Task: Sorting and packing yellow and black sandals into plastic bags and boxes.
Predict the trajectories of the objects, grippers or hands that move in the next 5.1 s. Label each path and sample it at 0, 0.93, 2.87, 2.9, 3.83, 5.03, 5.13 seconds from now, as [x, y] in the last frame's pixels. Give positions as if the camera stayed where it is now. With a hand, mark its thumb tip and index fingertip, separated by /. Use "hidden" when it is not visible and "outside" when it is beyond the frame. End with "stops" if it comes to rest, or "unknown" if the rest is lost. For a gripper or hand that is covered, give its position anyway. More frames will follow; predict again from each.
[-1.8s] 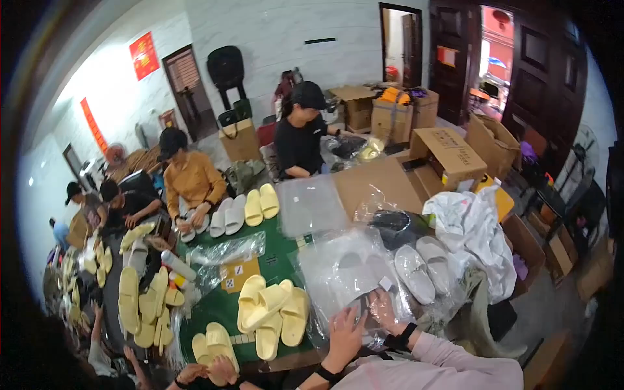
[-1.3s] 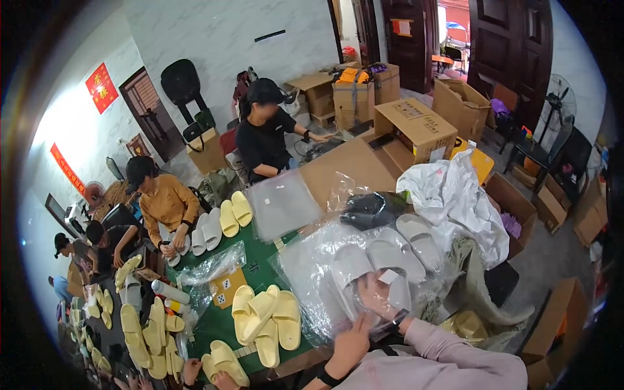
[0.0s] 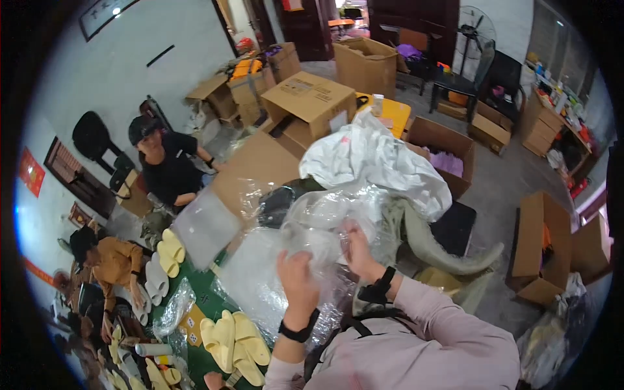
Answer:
pair of grey sandals in clear bag: [327, 226] [310, 216] stops
pair of yellow sandals: [217, 343] [217, 343] [273, 290] [276, 289] [285, 275] [287, 302] [296, 314]
left hand: [304, 266]/[311, 256] [289, 330]/[270, 325] [262, 304]/[261, 306] [271, 303]/[269, 303] [311, 325]/[300, 313] [304, 322]/[297, 314] [299, 319]/[295, 311]
right hand: [347, 226]/[343, 226] [307, 299]/[295, 282] [288, 307]/[290, 284] [292, 302]/[295, 279] [310, 271]/[307, 258] [301, 303]/[295, 297] [312, 312]/[305, 307]

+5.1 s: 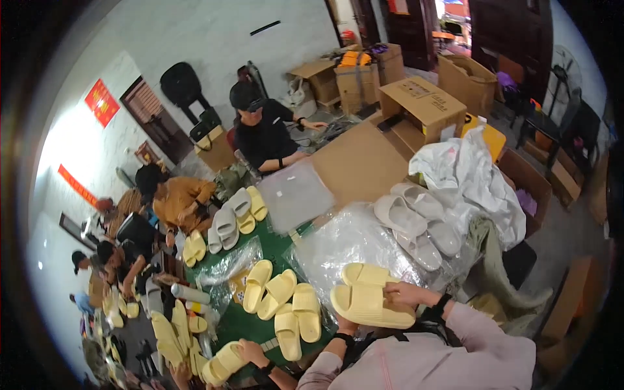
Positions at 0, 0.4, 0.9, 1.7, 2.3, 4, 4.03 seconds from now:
pair of yellow sandals: [371, 297] [395, 313] [398, 288] [388, 280] [405, 285] [384, 307] [383, 307]
clear plastic bag: hidden hidden [343, 272] [346, 269] [349, 263] [358, 259] [358, 258]
left hand: [360, 306]/[358, 297] [354, 300]/[350, 294] [354, 289]/[355, 283] [372, 293]/[374, 282] [359, 297]/[360, 292] [339, 291]/[337, 286] [341, 290]/[338, 284]
right hand: [387, 300]/[380, 293] [409, 308]/[403, 307] [405, 294]/[402, 288] [391, 290]/[389, 282] [403, 293]/[407, 289] [394, 303]/[391, 299] [395, 303]/[390, 299]

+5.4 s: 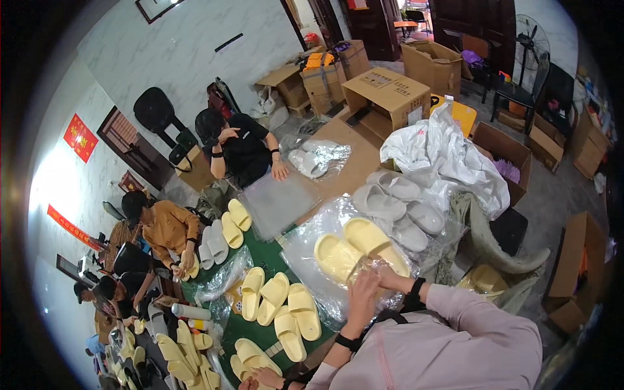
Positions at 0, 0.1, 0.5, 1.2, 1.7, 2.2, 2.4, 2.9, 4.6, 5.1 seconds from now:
pair of yellow sandals: [359, 253] [356, 250] [357, 282] [337, 268] [375, 194] [349, 193] stops
pair of yellow sandals: [297, 322] [297, 322] [297, 322] [297, 322] [297, 322] [297, 322] [297, 322] [295, 323] [304, 313] [309, 313]
clear plastic bag: [355, 257] [353, 255] [355, 282] [340, 266] [384, 201] [355, 198] stops
left hand: [371, 292]/[377, 280] [374, 293]/[381, 284] [324, 285]/[331, 278] [302, 263]/[309, 261] [375, 284]/[373, 268] [363, 305]/[356, 294] [350, 309]/[340, 300] [315, 322]/[294, 319] [310, 316]/[303, 308] [311, 318]/[299, 312]
right hand: [364, 278]/[361, 265] [358, 274]/[355, 260] [348, 283]/[342, 270] [375, 242]/[367, 240] [414, 188]/[409, 187] [414, 221]/[425, 213] [383, 262]/[389, 246] [368, 303]/[363, 289] [383, 307]/[374, 302] [385, 296]/[370, 288]

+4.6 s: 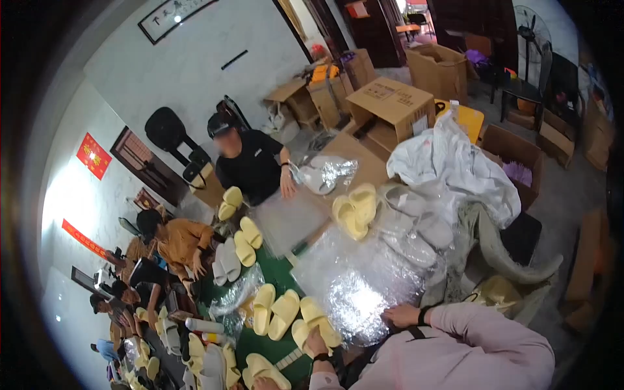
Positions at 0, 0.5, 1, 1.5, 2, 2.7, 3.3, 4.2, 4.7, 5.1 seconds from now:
pair of yellow sandals: [314, 327] [319, 327] [321, 345] [348, 290] [363, 283] [363, 284] [358, 277] [358, 277] [358, 277] [360, 295]
left hand: [320, 330]/[314, 322] [321, 332]/[309, 326] [325, 348]/[311, 348] [352, 293]/[338, 287] [378, 315]/[364, 309] [385, 325]/[368, 312] [336, 302]/[340, 300] [342, 290]/[342, 288] [348, 305]/[341, 294] [365, 313]/[347, 301]
right hand: [393, 321]/[383, 316] [394, 310]/[379, 303] [396, 318]/[383, 311] [400, 320]/[393, 313] [382, 313]/[379, 309] [386, 314]/[376, 310] [341, 312]/[332, 304] [338, 334]/[320, 320] [332, 303]/[324, 288] [305, 251]/[304, 241]

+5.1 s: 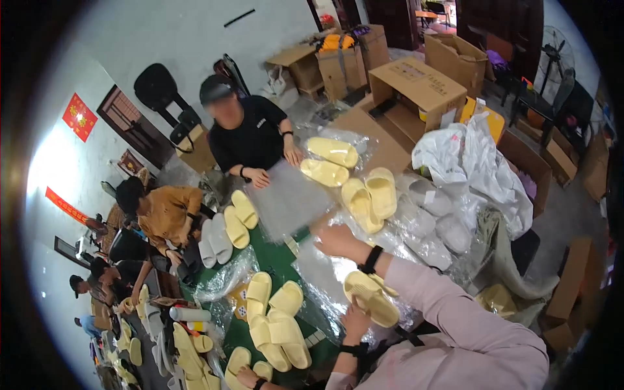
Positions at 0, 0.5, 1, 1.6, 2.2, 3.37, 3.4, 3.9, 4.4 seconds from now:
left hand: [370, 311]/[352, 296] [365, 311]/[352, 299] [366, 317]/[352, 301] [330, 292]/[318, 283] [368, 284]/[367, 274] unknown
right hand: [317, 243]/[315, 231] [373, 291]/[366, 279] [370, 294]/[364, 278] [330, 280]/[322, 254] outside [378, 338]/[365, 330] [379, 339]/[367, 331] [388, 322]/[379, 315] outside

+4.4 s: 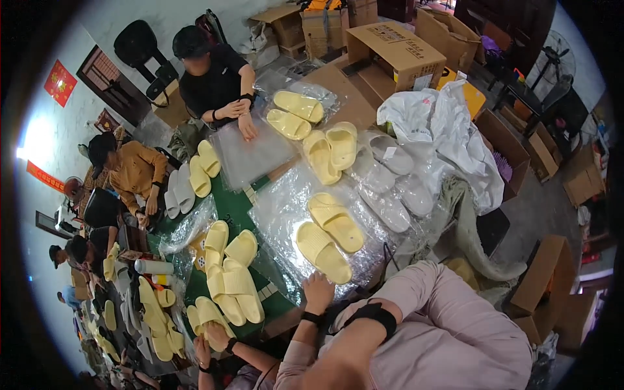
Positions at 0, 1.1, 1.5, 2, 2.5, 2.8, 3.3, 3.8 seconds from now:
pair of yellow sandals: [330, 237] [347, 258] [354, 252] [345, 288] [353, 270] [344, 283] [349, 276] [351, 254]
left hand: [333, 283]/[324, 276] [345, 291]/[335, 268] [345, 280]/[341, 266] [325, 278]/[324, 270] [330, 280]/[325, 266] [314, 274]/[314, 264] [309, 264]/[297, 248] [325, 277]/[322, 254]
right hand: [310, 374]/[275, 369] [356, 257]/[349, 246] [369, 251]/[363, 248] [361, 280]/[349, 276] [362, 273]/[349, 262] [352, 283]/[340, 276] [356, 276]/[346, 272] [351, 260]/[346, 252]

